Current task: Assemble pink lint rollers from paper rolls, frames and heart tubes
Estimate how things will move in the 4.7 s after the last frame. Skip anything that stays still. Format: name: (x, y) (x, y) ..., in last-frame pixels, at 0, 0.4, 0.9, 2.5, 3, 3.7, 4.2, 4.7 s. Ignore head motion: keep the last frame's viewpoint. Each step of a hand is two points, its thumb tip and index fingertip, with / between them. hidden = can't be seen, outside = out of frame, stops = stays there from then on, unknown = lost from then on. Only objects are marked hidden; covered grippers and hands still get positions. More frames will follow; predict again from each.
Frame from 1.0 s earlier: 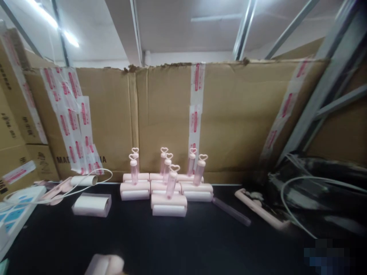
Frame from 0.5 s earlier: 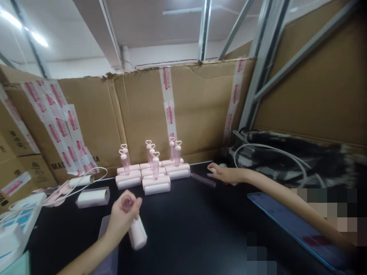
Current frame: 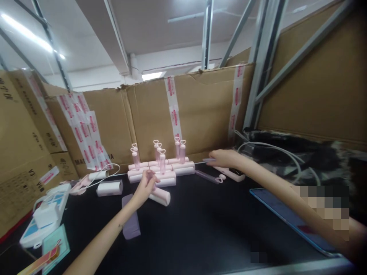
white paper roll: (159, 199) (162, 201) (173, 199) hidden (153, 213) (156, 213) (164, 208) (159, 200)
pink roller frame: (161, 192) (163, 194) (172, 191) hidden (163, 210) (165, 211) (175, 213) (193, 189)
translucent handle tube: (150, 180) (161, 180) (174, 176) hidden hidden (207, 170) stops
clear purple roller cover: (131, 217) (131, 217) (126, 213) (128, 203) stops
slim craft knife: (210, 160) (198, 165) (181, 173) (213, 187) (213, 186) (195, 214) (194, 215) (216, 188)
left hand: (156, 176)/(153, 174) (157, 198)/(150, 178) (128, 219)/(112, 207) unknown
right hand: (204, 143)/(209, 152) (157, 181)/(158, 178) (175, 171)/(174, 170) (216, 194)/(215, 191) (196, 177)/(190, 185) (178, 207)/(175, 211) (185, 203)/(170, 195) (203, 181)/(203, 184)

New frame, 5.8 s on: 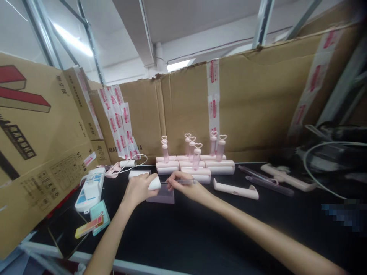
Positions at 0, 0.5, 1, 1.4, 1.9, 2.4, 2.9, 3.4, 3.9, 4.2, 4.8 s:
white paper roll: (150, 184) (152, 185) (152, 189) (151, 186) (159, 165) (152, 172) (141, 174) (155, 175) (152, 197) (139, 189) (140, 182)
pink roller frame: (236, 190) (236, 190) (236, 190) (236, 190) (236, 190) (236, 190) (236, 190) (236, 190) (241, 192) (258, 193) hidden
clear purple roller cover: (162, 195) (162, 195) (162, 195) (162, 195) (162, 195) (162, 195) (162, 195) (162, 192) (155, 203) (141, 195) (140, 188)
slim craft knife: (183, 182) (185, 180) (183, 187) (187, 175) (179, 183) (172, 188) hidden hidden hidden hidden hidden
round pink end cap: hidden hidden hidden hidden (176, 202) (189, 219) (189, 219) hidden hidden hidden hidden
left hand: (155, 187)/(157, 176) (156, 188)/(156, 176) (157, 192)/(156, 184) (157, 192)/(154, 179) (161, 155)/(157, 153) (157, 170)/(149, 162) (139, 160)/(143, 164) (159, 176)/(154, 163) (150, 203)/(153, 190) (136, 192)/(139, 180) (201, 191)/(199, 173)
right hand: (168, 179)/(171, 185) (171, 179)/(171, 180) (168, 185)/(169, 187) (174, 173)/(176, 175) (159, 185)/(157, 166) (171, 194)/(171, 187) (187, 175)/(184, 179) (175, 195)/(167, 179) (249, 198)/(243, 186) (269, 204)/(268, 197) (250, 180)/(245, 180)

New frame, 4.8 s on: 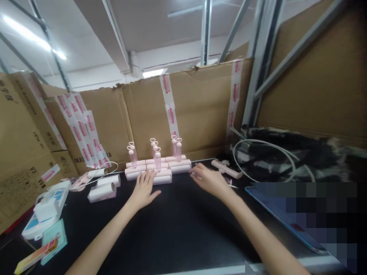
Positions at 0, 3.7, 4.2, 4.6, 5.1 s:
white paper roll: (162, 180) (152, 201) stops
pink roller frame: (162, 173) (152, 193) (149, 192) (151, 194) (148, 195)
translucent handle tube: (158, 163) (145, 183) (146, 182) (147, 183) (145, 187)
left hand: (159, 189)/(157, 173) (147, 199)/(146, 179) (142, 202)/(143, 191) (142, 204)/(143, 194) (146, 210)/(141, 189)

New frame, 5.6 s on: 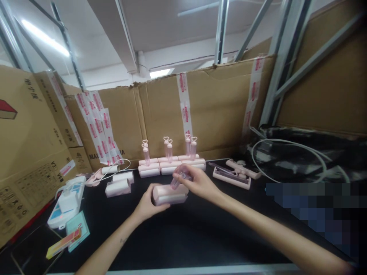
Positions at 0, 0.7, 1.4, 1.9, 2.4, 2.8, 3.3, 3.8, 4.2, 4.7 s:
slim craft knife: hidden (250, 235) hidden hidden (211, 193) (212, 203) (211, 207) (204, 191) (205, 184) (179, 172)
white paper roll: (171, 199) (177, 215) (169, 207) (166, 204) (168, 202) (170, 200) (177, 197) (171, 189) (168, 186) (152, 178)
pink roller frame: (170, 190) (188, 217) (179, 209) (175, 205) (175, 202) (176, 202) (183, 202) (188, 204) (201, 217) (201, 217)
translucent handle tube: (178, 178) (215, 216) (222, 176) (224, 165) (219, 162) (219, 162) hidden hidden hidden hidden
clear purple roller cover: (172, 202) (156, 182) stops
left hand: (168, 206)/(160, 184) (170, 193)/(180, 197) unknown
right hand: (176, 173)/(177, 176) (232, 226)/(212, 210) unknown

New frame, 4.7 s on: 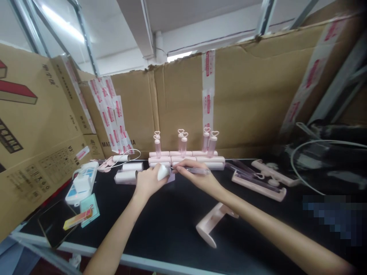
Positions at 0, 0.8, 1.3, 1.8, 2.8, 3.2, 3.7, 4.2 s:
slim craft knife: (194, 170) (175, 192) (165, 204) (179, 209) hidden hidden hidden (258, 172)
white paper roll: (162, 173) (160, 150) (152, 151) (164, 175) (128, 186) stops
pink roller frame: (214, 220) (214, 220) (214, 220) (214, 220) (232, 186) (262, 187) (269, 191) (269, 191)
clear purple roller cover: (170, 177) (170, 177) (160, 181) (166, 181) (131, 193) (127, 193) stops
pink lint roller with heart handle: (210, 159) (210, 159) (210, 159) (210, 159) (210, 159) (210, 159) (216, 161) (168, 207)
left hand: (167, 176)/(159, 169) (166, 147)/(160, 143) (158, 150)/(151, 144) (168, 183)/(164, 169) (126, 190)/(130, 178) (177, 213)/(188, 194) (180, 203)/(177, 176) (195, 200)/(188, 197)
right hand: (178, 167)/(174, 170) (160, 152)/(163, 145) (160, 197)/(153, 177) (190, 218)/(178, 208) (252, 183)/(245, 178) (257, 164)/(265, 162) (219, 145)/(220, 139) (233, 177)/(223, 166)

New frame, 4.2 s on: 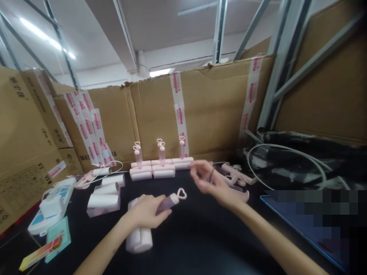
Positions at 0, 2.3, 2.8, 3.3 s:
slim craft knife: (211, 176) hidden hidden (199, 186)
pink lint roller with heart handle: (148, 218) hidden hidden (156, 206)

